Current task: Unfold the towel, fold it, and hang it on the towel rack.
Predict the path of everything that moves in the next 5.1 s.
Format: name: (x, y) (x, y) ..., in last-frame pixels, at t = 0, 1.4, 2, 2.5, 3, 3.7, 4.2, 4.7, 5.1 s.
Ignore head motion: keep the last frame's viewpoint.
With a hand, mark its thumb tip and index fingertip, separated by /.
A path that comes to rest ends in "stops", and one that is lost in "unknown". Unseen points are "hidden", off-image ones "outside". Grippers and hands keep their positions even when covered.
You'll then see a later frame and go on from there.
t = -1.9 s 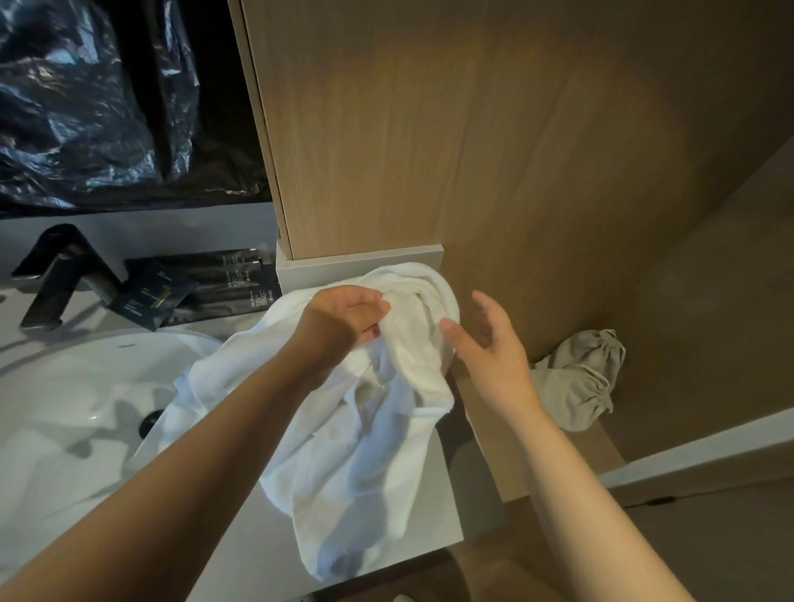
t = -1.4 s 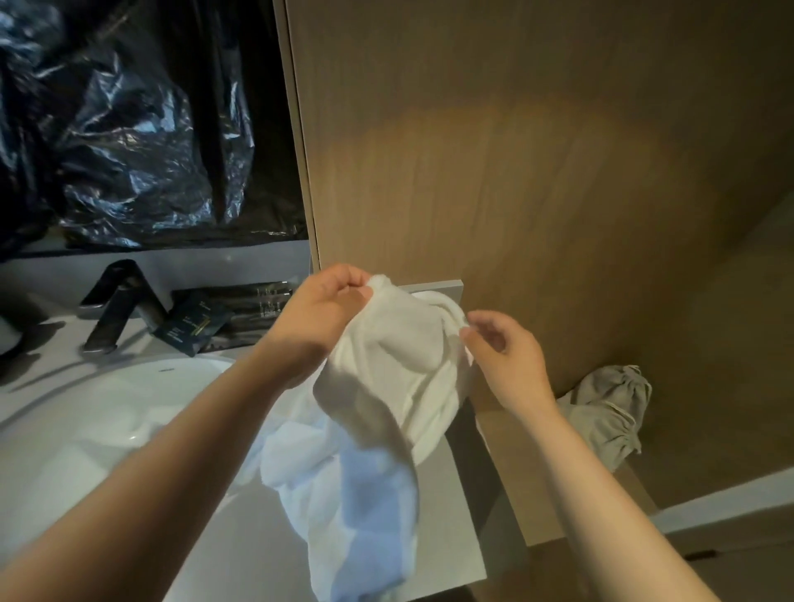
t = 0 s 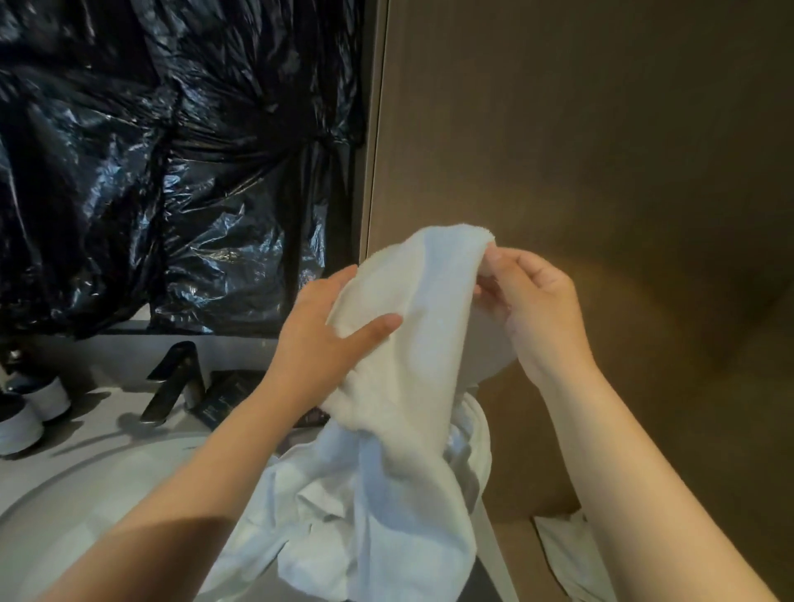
white hand towel: (409, 379) (421, 417) (407, 428) (405, 427) (407, 431) (417, 422) (425, 422) (429, 418) (449, 426)
left hand: (395, 315)/(360, 262) (364, 369)/(356, 344) (386, 477)/(349, 452) (381, 461)/(366, 440) (393, 449)/(372, 399) (429, 420)/(405, 367) (442, 417)/(431, 376) (456, 450)/(455, 428) (425, 413)/(426, 411)
right hand: (486, 251)/(470, 252) (456, 335)/(456, 358) (465, 456)/(460, 447) (453, 497)/(455, 485) (440, 525)/(437, 510) (442, 534)/(448, 506) (491, 491)/(476, 491) (499, 432)/(489, 446) (526, 405)/(516, 428)

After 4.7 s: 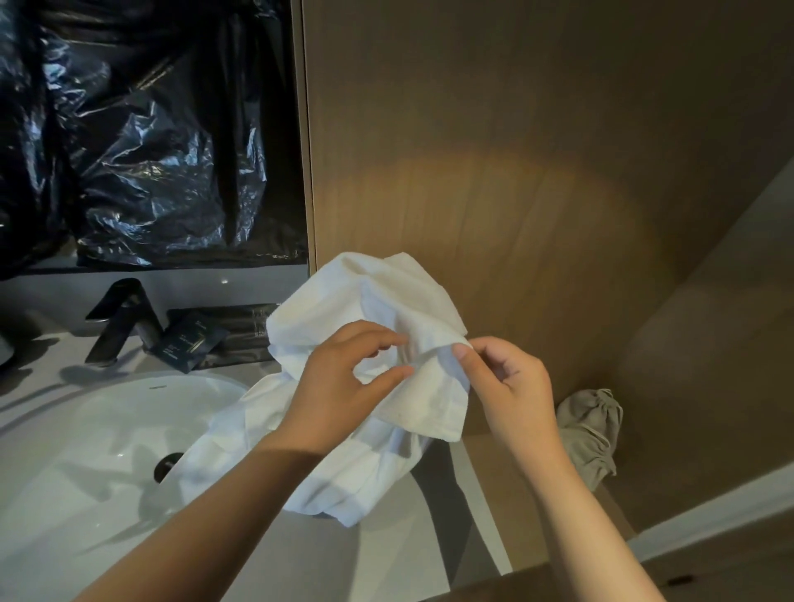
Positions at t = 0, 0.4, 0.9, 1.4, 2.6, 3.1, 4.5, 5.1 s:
white hand towel: (385, 335) (408, 343) (400, 351) (386, 362) (368, 345) (360, 313) (370, 202) (402, 213)
left hand: (414, 366)/(411, 343) (384, 333)/(385, 331) (332, 279)/(325, 282) (406, 310)/(404, 280) (425, 244)/(414, 257) (351, 112)/(338, 150) outside outside
right hand: (457, 345)/(447, 360) (486, 316)/(476, 339) (466, 318)/(468, 312) (440, 288)/(439, 275) (429, 251)/(422, 245) (446, 263)/(426, 294) (497, 42)/(520, 75) (537, 41)/(518, 70)

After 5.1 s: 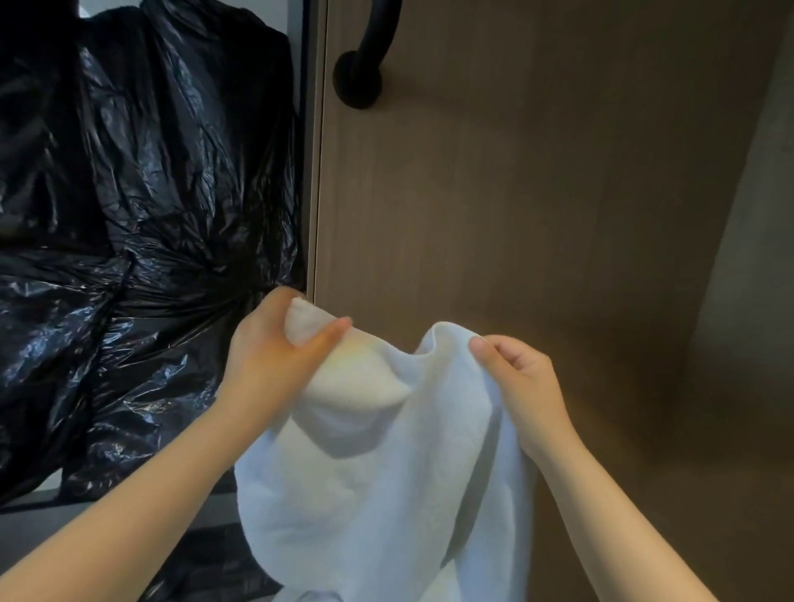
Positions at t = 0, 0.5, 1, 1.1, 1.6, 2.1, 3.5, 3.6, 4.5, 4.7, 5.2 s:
white hand towel: (391, 465) (397, 479) (367, 475) (366, 473) (370, 463) (394, 513) (383, 505) (384, 509) (366, 523) (358, 527) (362, 513)
left hand: (347, 316)/(311, 320) (403, 340)/(388, 354) (354, 302)/(347, 313) (340, 296)/(332, 307) (300, 315)/(291, 332) (357, 374)/(362, 357) (305, 367)/(308, 355) (322, 368)/(325, 349) (355, 374)/(361, 388) (347, 369)/(353, 385) (342, 357)/(346, 371)
right hand: (471, 339)/(462, 357) (426, 324)/(423, 336) (463, 382)/(450, 386) (473, 387)/(461, 390) (512, 323)/(494, 336) (425, 354)/(423, 377) (445, 391)/(444, 403) (439, 390)/(438, 404) (434, 401)/(427, 398) (414, 420)/(415, 432) (443, 393)/(441, 379)

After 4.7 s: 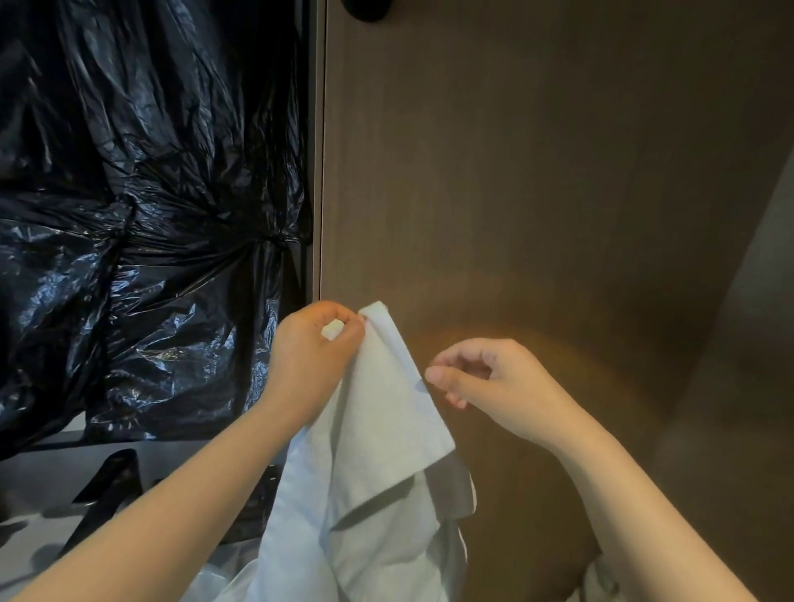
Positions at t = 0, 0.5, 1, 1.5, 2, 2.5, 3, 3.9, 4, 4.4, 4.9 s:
white hand towel: (366, 472) (370, 458) (405, 476) (391, 524) (394, 550) (395, 564) (398, 555) (381, 467) (382, 478) (386, 463) (400, 420)
left hand: (355, 316)/(360, 332) (349, 304)/(354, 318) (383, 322)/(378, 299) (348, 398)/(344, 395) (364, 430)/(366, 429) (371, 439)/(389, 437) (377, 443)/(383, 427) (309, 284)/(319, 274) (296, 295)/(311, 283) (251, 290)/(264, 276) (240, 264)/(248, 248)
right hand: (425, 367)/(425, 379) (456, 341)/(454, 326) (445, 321)/(438, 312) (424, 400)/(420, 422) (409, 432)/(400, 457) (396, 433)/(400, 450) (398, 425)/(393, 441) (461, 387)/(496, 425) (472, 383)/(506, 417) (518, 340)/(546, 380) (529, 286)/(531, 279)

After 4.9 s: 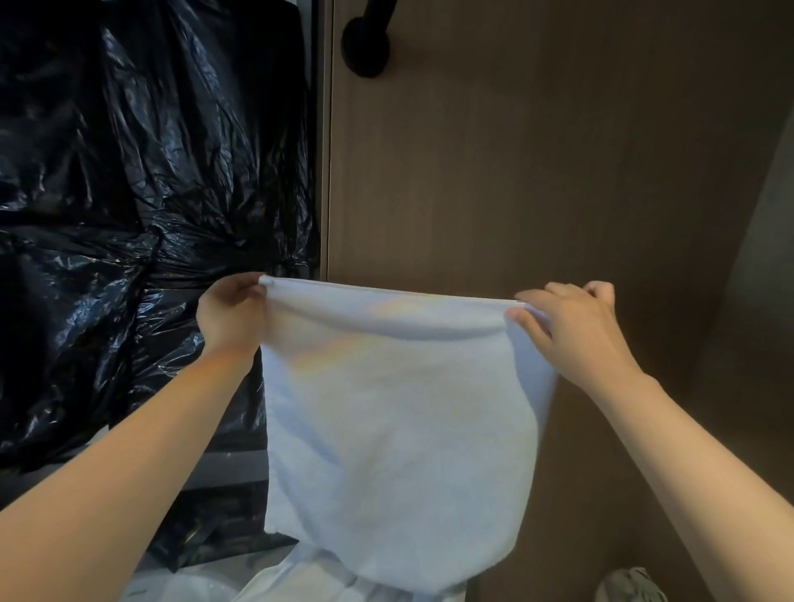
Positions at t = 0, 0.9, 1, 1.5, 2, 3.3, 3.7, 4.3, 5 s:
white hand towel: (399, 428) (402, 416) (403, 416) (406, 456) (408, 468) (417, 476) (472, 452) (517, 411) (480, 370)
left hand: (255, 288)/(263, 273) (268, 273)/(275, 261) (271, 274)/(278, 262) (337, 309)/(351, 304) (391, 339)/(400, 334) (421, 410)/(410, 423) (426, 424)/(407, 445) (393, 368)/(380, 380) (354, 265)/(334, 284)
right hand: (514, 304)/(517, 298) (527, 300)/(540, 306) (526, 304)/(540, 313) (476, 348)/(479, 332) (426, 358)/(416, 344) (473, 314)/(461, 321) (525, 271)/(512, 280) (594, 231)/(575, 246) (637, 228)/(618, 239)

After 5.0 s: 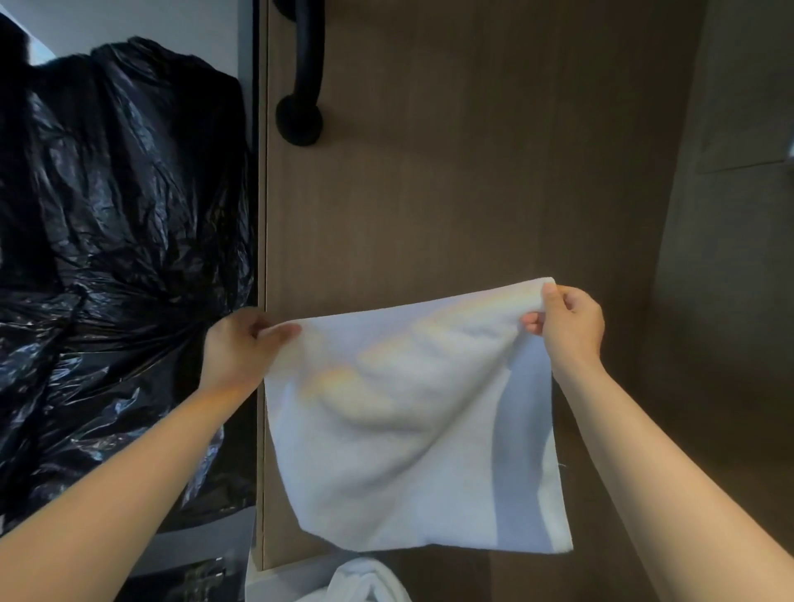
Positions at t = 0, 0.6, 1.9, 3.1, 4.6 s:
white hand towel: (419, 425) (414, 443) (358, 572) (423, 491) (453, 477)
left hand: (292, 323)/(270, 343) (291, 315)/(281, 331) (343, 490)/(344, 484) (389, 455)/(392, 462) (374, 527)/(375, 535)
right hand: (553, 282)/(539, 291) (557, 317)/(549, 322) (374, 476)/(363, 482) (456, 328)/(446, 340) (506, 306)/(492, 314)

